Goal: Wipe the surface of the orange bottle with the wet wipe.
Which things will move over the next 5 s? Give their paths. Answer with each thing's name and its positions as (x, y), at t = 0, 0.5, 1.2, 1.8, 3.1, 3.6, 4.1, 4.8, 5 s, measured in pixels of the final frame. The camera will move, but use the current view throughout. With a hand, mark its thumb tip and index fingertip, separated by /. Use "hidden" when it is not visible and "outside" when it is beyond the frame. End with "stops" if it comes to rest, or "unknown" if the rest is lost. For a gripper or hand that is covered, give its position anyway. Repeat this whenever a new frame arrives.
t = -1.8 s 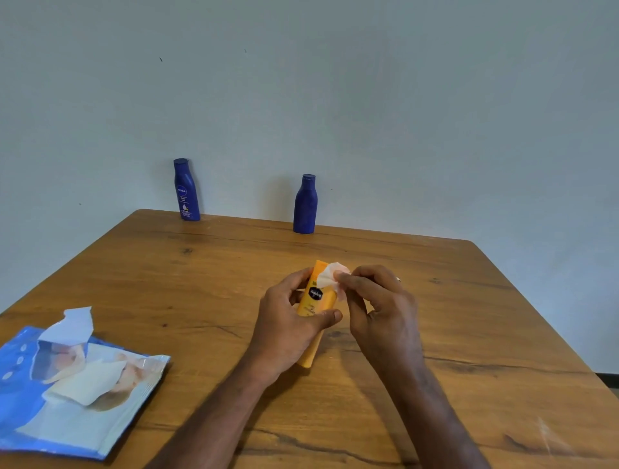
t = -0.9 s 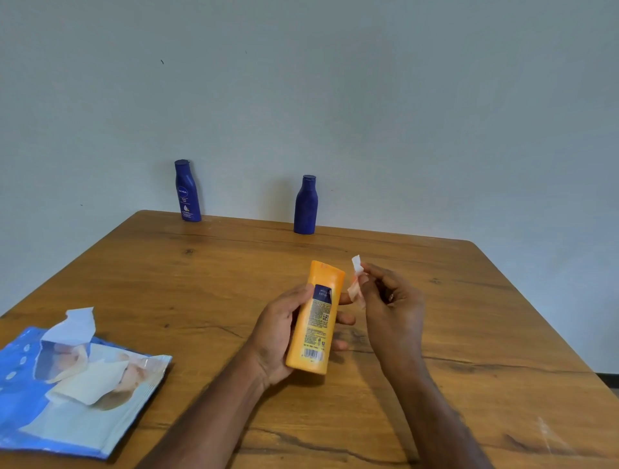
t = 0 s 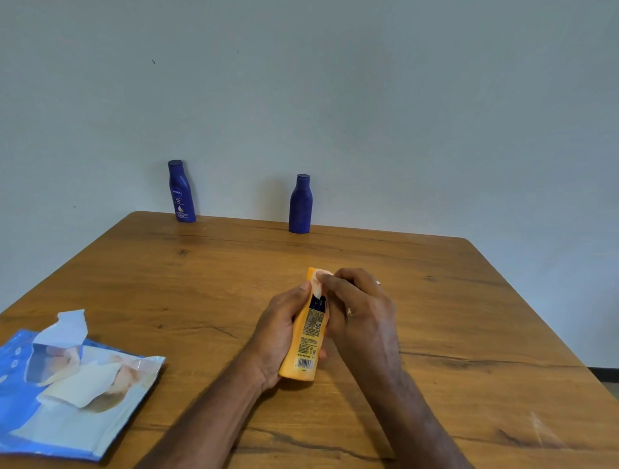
orange lotion bottle: (307, 325) (304, 323) (299, 317) (304, 315) (306, 317) (306, 319) (305, 315) (298, 317) (298, 309)
crumpled wet wipe: (318, 282) (319, 279) (329, 282) (301, 279) (311, 288) (312, 293) (307, 295) (286, 304) (309, 345)
left hand: (311, 280)/(332, 294) (306, 279)/(330, 291) (295, 275)/(326, 287) (302, 281)/(318, 283) (297, 282)/(311, 264) (298, 283)/(311, 265) (294, 281)/(308, 262) (292, 281)/(301, 261) (289, 280)/(295, 262)
right hand: (325, 293)/(324, 273) (322, 297)/(323, 273) (333, 294)/(329, 277) (308, 294)/(302, 274) (320, 291)/(313, 273) (320, 294)/(311, 283) (316, 296)/(309, 285) (300, 308)/(287, 300) (317, 336)/(305, 335)

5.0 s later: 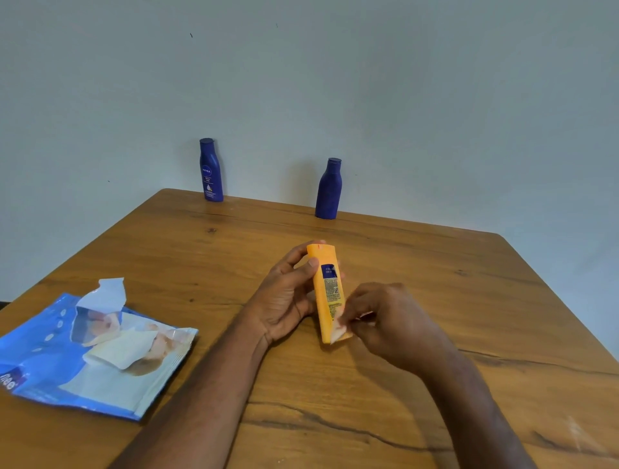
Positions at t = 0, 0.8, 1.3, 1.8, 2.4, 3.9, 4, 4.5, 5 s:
orange lotion bottle: (328, 293) (326, 291) (329, 293) (335, 296) (333, 288) (336, 308) (340, 306) (333, 301) (339, 308)
crumpled wet wipe: (339, 329) (322, 334) (331, 294) (365, 274) (345, 308) (328, 262) (344, 257) (342, 280) (349, 263)
left hand: (321, 263)/(327, 245) (321, 263)/(326, 247) (324, 264)/(331, 246) (326, 266)/(330, 249) (326, 266)/(330, 250) (331, 268)/(346, 255) (331, 269)/(346, 255) (325, 264)/(338, 249) (331, 268)/(345, 254)
right hand: (347, 321)/(335, 319) (334, 327)/(323, 325) (338, 294)/(330, 285) (377, 283)/(371, 269) (356, 296)/(352, 296) (341, 274)/(330, 260) (352, 270)/(343, 253) (348, 286)/(340, 277) (354, 271)/(349, 260)

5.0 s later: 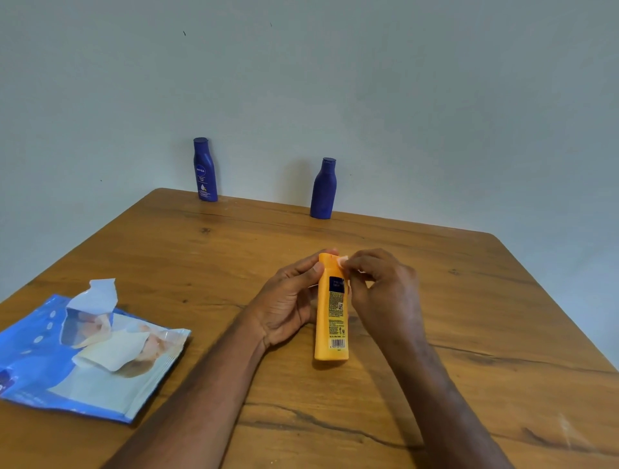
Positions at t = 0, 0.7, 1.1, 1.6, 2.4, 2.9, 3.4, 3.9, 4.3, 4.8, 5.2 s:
orange lotion bottle: (333, 308) (322, 293) (319, 292) (320, 295) (317, 293) (309, 317) (312, 324) (345, 325) (349, 328) (351, 329) (344, 335)
crumpled wet wipe: (343, 263) (309, 315) (307, 300) (312, 321) (326, 318) (318, 314) (326, 308) (338, 276) (343, 278) (349, 298) (338, 326)
left hand: (325, 268)/(339, 254) (313, 260)/(327, 247) (311, 260)/(322, 246) (312, 263)/(316, 250) (312, 259)/(311, 247) (314, 263)/(318, 264) (318, 285)/(315, 272) (325, 273)/(336, 277) (324, 278)/(334, 279) (323, 280)/(332, 283) (328, 285)/(329, 287)
right hand: (348, 271)/(343, 260) (322, 321)/(307, 314) (319, 310)/(306, 299) (322, 323)/(312, 318) (331, 322)/(327, 314) (325, 319)/(317, 304) (332, 310)/(325, 298) (350, 281)/(340, 268) (359, 281)/(343, 269) (355, 296)/(344, 290) (349, 322)/(333, 325)

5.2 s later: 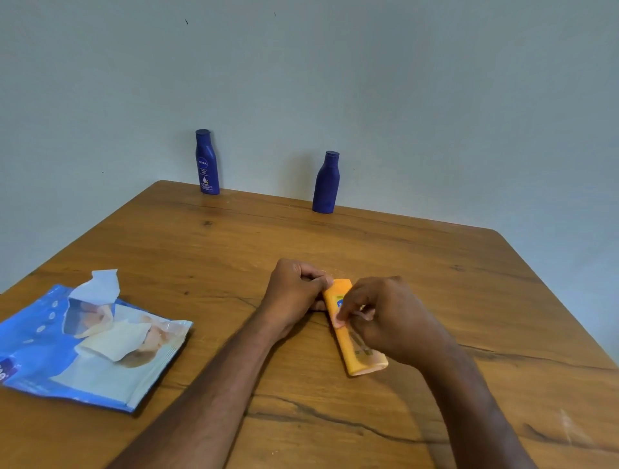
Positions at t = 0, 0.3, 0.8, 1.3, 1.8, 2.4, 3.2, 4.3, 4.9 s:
orange lotion bottle: (345, 329) (347, 327) (333, 289) (336, 296) (333, 292) (320, 287) (322, 286) (331, 296) (331, 298)
crumpled wet wipe: (340, 320) (329, 294) (335, 297) (330, 259) (331, 271) (322, 292) (326, 299) (332, 257) (333, 260)
left hand: (330, 279)/(331, 281) (329, 277)/(331, 280) (316, 255)/(313, 244) (324, 257)/(327, 246) (314, 256)/(318, 246) (304, 253)/(303, 243) (304, 253)/(303, 243) (315, 261)/(322, 248) (316, 262)/(323, 250)
right hand: (351, 316)/(334, 318) (337, 295)/(323, 291) (339, 300)/(335, 288) (338, 268)/(332, 255) (343, 281)/(331, 268) (332, 295)/(318, 287) (339, 300)/(325, 286) (339, 261)/(338, 248) (342, 268)/(337, 251)

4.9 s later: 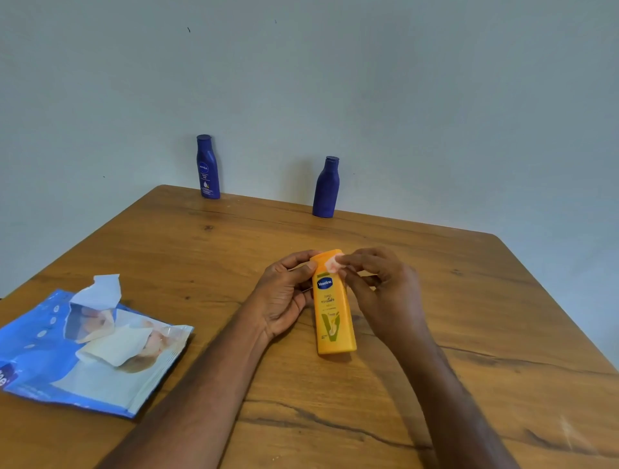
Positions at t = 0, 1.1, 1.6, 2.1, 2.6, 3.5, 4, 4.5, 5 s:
orange lotion bottle: (332, 303) (304, 269) (325, 266) (317, 305) (314, 303) (324, 303) (327, 312) (321, 309) (322, 297)
crumpled wet wipe: (334, 265) (344, 288) (364, 289) (338, 299) (336, 285) (336, 278) (348, 260) (343, 279) (347, 276)
left hand: (316, 267)/(323, 255) (280, 247)/(277, 239) (292, 243)/(298, 228) (307, 245)/(304, 240) (304, 250)/(316, 251) (321, 264)/(324, 252) (328, 270)/(332, 258) (324, 268)/(327, 255) (315, 261)/(318, 248)
right hand: (343, 273)/(337, 256) (349, 287)/(344, 282) (361, 281)/(357, 282) (335, 298)/(324, 291) (321, 296)/(330, 278) (339, 283)/(339, 274) (350, 269)/(355, 252) (344, 283)/(345, 281) (361, 282)/(356, 264)

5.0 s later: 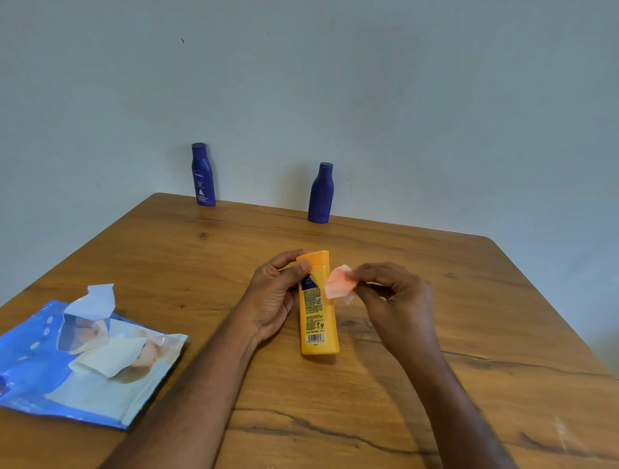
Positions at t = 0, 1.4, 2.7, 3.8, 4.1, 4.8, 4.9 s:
orange lotion bottle: (316, 303) (293, 256) (300, 266) (304, 272) (297, 269) stops
crumpled wet wipe: (340, 282) (332, 269) (318, 281) (340, 273) (305, 311) (324, 276) (318, 284)
left hand: (309, 267)/(312, 254) (270, 252)/(270, 250) (277, 258)/(274, 258) (280, 260)/(277, 258) (275, 258)/(270, 256) (273, 257)/(266, 256) (273, 258)/(265, 256)
right hand: (355, 288)/(349, 270) (336, 282)/(339, 263) (321, 289)/(318, 276) (344, 276)/(342, 266) (311, 307)/(306, 298) (328, 288)/(327, 283) (323, 296)/(322, 287)

